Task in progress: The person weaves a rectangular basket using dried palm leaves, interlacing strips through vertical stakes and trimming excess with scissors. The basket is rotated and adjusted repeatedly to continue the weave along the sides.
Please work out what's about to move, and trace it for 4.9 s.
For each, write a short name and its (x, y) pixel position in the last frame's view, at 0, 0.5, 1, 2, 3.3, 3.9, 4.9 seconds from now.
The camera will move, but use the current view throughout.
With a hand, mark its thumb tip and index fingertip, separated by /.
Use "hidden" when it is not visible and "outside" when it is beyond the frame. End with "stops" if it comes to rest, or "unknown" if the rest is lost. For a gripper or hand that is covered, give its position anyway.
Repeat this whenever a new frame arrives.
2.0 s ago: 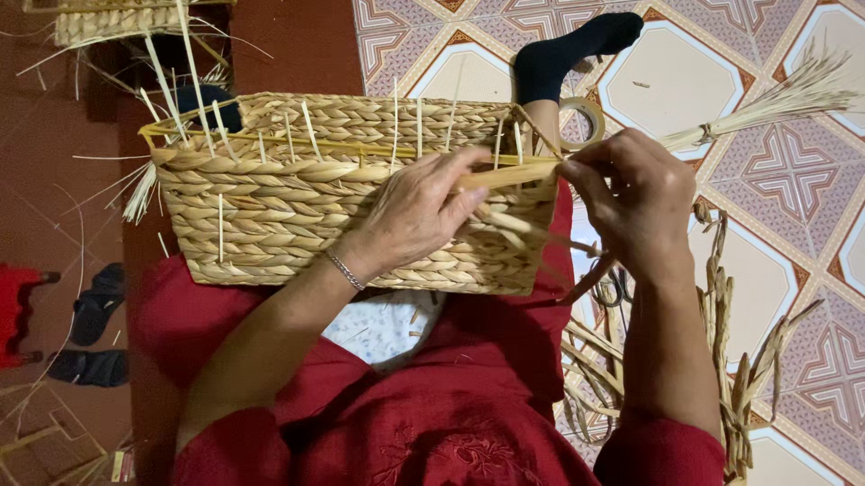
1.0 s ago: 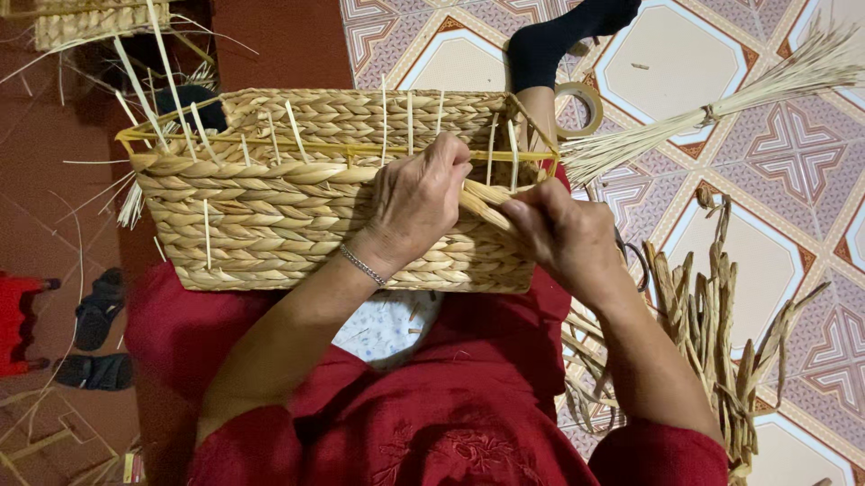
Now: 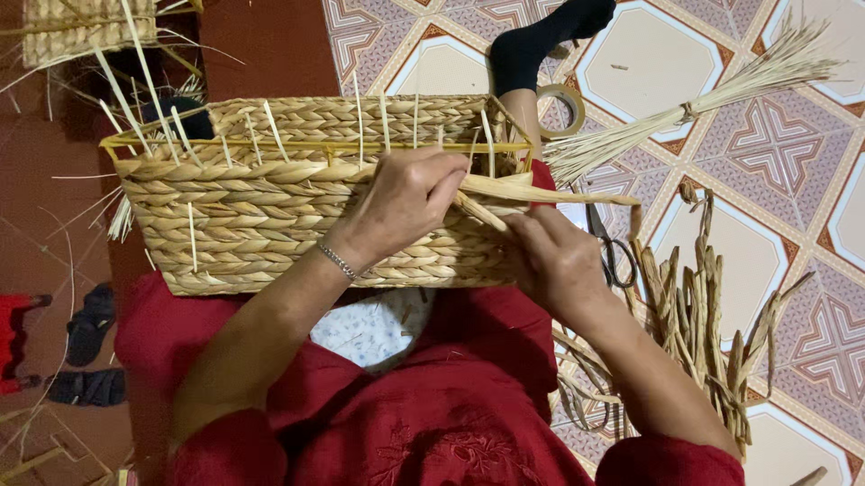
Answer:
rectangular woven basket with yellow frame and stakes: (324, 196) (324, 197) (324, 196) (321, 196) (370, 223) (321, 212) (311, 210)
long dried leaf strip: hidden hidden hidden hidden (661, 307) (632, 247) (645, 265)
left hand: (457, 172)/(463, 169) (460, 217)/(492, 178) (471, 190)/(467, 177) (469, 168)/(469, 130) (428, 191)/(421, 180) (446, 195)/(448, 192) (458, 181)/(454, 157)
right hand: (510, 238)/(512, 218) (506, 198)/(502, 183) (509, 190)/(533, 170) (506, 229)/(540, 197) (634, 271)/(645, 275) (609, 225)/(615, 214) (490, 205)/(504, 197)

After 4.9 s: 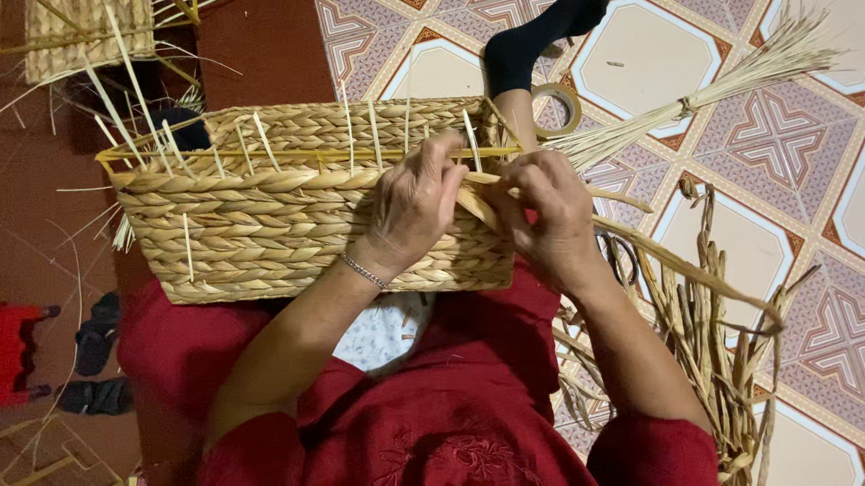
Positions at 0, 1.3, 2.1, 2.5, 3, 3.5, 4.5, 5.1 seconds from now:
long dried leaf strip: (649, 248) (570, 257) (555, 259) (520, 223) (696, 230) (629, 140) (578, 88) (502, 66)
left hand: (459, 170)/(454, 146) (493, 178)/(489, 168) (480, 171)/(474, 166) (487, 168)/(495, 127) (477, 216)/(505, 178) (493, 187)/(500, 156) (483, 200)/(495, 156) (473, 198)/(494, 168)
right hand: (491, 193)/(505, 184) (550, 155)/(552, 156) (513, 191)/(531, 194) (536, 230)/(565, 216) (576, 207)/(598, 204) (559, 212)/(564, 194) (519, 173)/(533, 161) (523, 162)/(547, 168)

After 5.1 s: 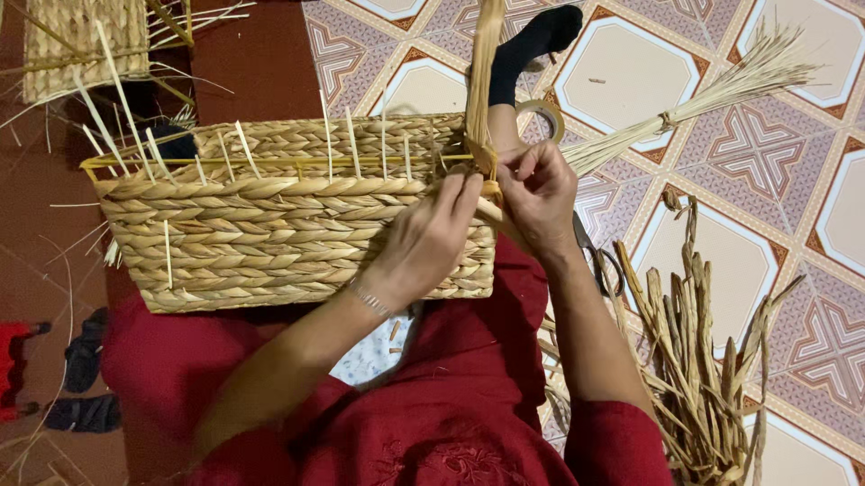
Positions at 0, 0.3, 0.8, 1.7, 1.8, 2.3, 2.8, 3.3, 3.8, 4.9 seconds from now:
rectangular woven basket with yellow frame and stakes: (300, 213) (299, 216) (317, 211) (330, 200) (317, 203) (313, 216) (314, 215) (299, 217) (314, 213) (320, 214)
long dried leaf strip: (484, 68) (484, 68) (457, 80) (416, 181) (393, 164) (451, 176) (480, 189) (643, 202) (587, 177) (608, 215)
left hand: (451, 202)/(470, 173) (315, 261)/(328, 240) (176, 202)/(111, 185) (144, 206)/(149, 193) (143, 204)/(139, 193) (135, 212)/(144, 199) (136, 216)/(128, 202) (129, 220)/(124, 209) (398, 236)/(401, 232) (488, 197)/(493, 150)
right hand: (501, 168)/(523, 173) (510, 175)/(535, 169) (516, 163)/(518, 157) (553, 149)/(556, 146) (539, 174)/(535, 140) (589, 170)/(587, 156) (532, 186)/(552, 167) (671, 192)/(658, 202) (581, 212)/(573, 201) (508, 184)/(515, 179)

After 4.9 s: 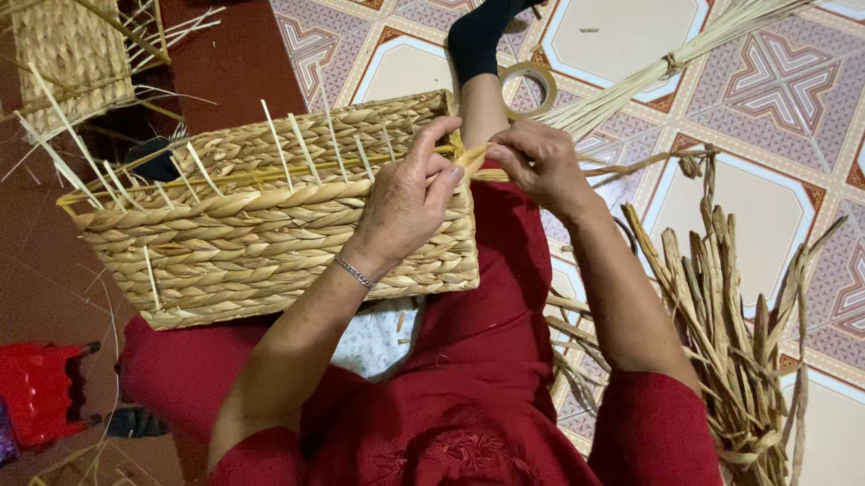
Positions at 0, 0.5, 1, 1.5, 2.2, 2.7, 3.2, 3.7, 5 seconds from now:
rectangular woven basket with yellow frame and stakes: (281, 212) (271, 210) (276, 204) (277, 205) (234, 244) (266, 204) (241, 207) (200, 215) (187, 231)
long dried leaf strip: (601, 170) (546, 164) (564, 165) (558, 144) (395, 277) (332, 338) (314, 332) (316, 339) (313, 345)
left hand: (458, 170)/(455, 116) (478, 146)/(473, 132) (477, 115)/(485, 119) (473, 113)/(472, 131) (262, 200)/(279, 176) (133, 247)/(121, 241) (127, 249)/(125, 243) (149, 253)/(153, 241) (165, 283)/(152, 241)
right hand: (488, 151)/(495, 144) (545, 185)/(571, 153) unknown

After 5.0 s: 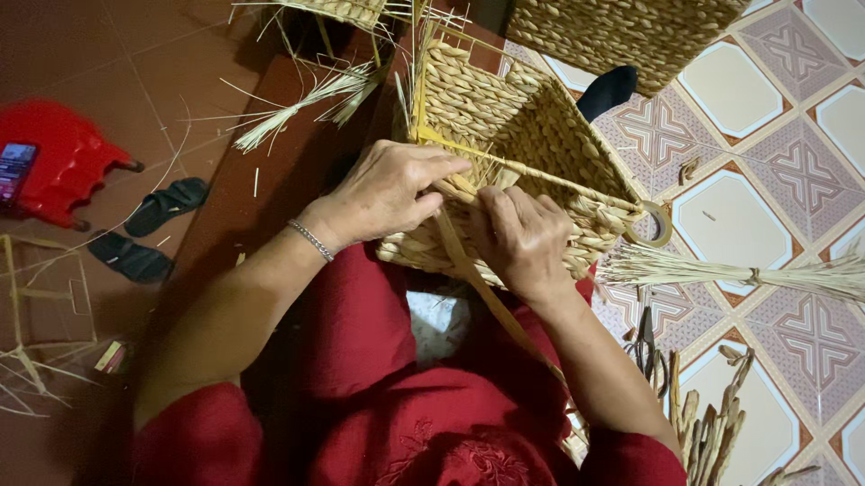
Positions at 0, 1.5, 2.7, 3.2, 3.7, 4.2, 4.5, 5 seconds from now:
long dried leaf strip: (493, 304) (486, 291) (554, 249) (608, 273) (473, 257) (472, 243) (487, 243) (464, 131)
left hand: (437, 190)/(466, 161) (459, 162)/(458, 145) (442, 179)/(482, 156) (455, 174)/(458, 144) (447, 167)/(465, 153) (456, 163)/(479, 151) (470, 163)/(482, 159) (466, 63)/(455, 64)
right hand: (477, 197)/(484, 191) (485, 211)/(495, 210) (555, 256)/(569, 239) (666, 250)/(682, 248) (468, 214)/(471, 188) (475, 188)/(482, 172) (470, 196)/(483, 178) (470, 211)/(490, 194)

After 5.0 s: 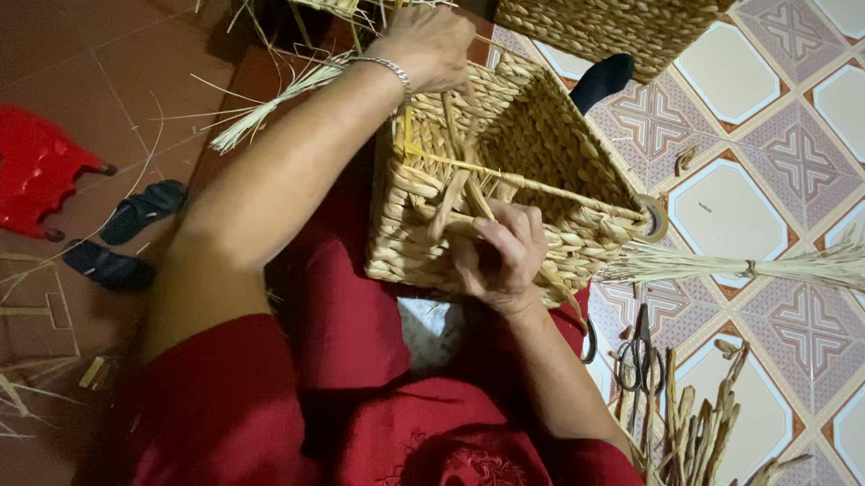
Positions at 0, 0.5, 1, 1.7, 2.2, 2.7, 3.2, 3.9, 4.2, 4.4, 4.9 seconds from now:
long dried leaf strip: (453, 135) (441, 84) (538, 84) (548, 108) (547, 152) (555, 146) (571, 170) (599, 169) (578, 146) (575, 152) (558, 260)
left hand: (453, 62)/(441, 63) (482, 11)/(451, 17) (469, 160)/(430, 145) (506, 135)/(483, 139) (477, 171)/(477, 167) (489, 187)/(494, 180) (503, 193)/(514, 196) (517, 188)/(536, 146) (489, 201)/(492, 198) (490, 210)/(485, 201) (492, 209)/(496, 170)
right hand: (462, 230)/(483, 218) (455, 212)/(452, 192) (456, 213)/(450, 195) (475, 230)/(476, 209) (522, 225)/(526, 214) (501, 211)/(513, 212) (518, 218)/(526, 207) (523, 238)/(539, 229) (532, 241)/(547, 225) (530, 243)/(548, 230) (557, 283)/(579, 279)

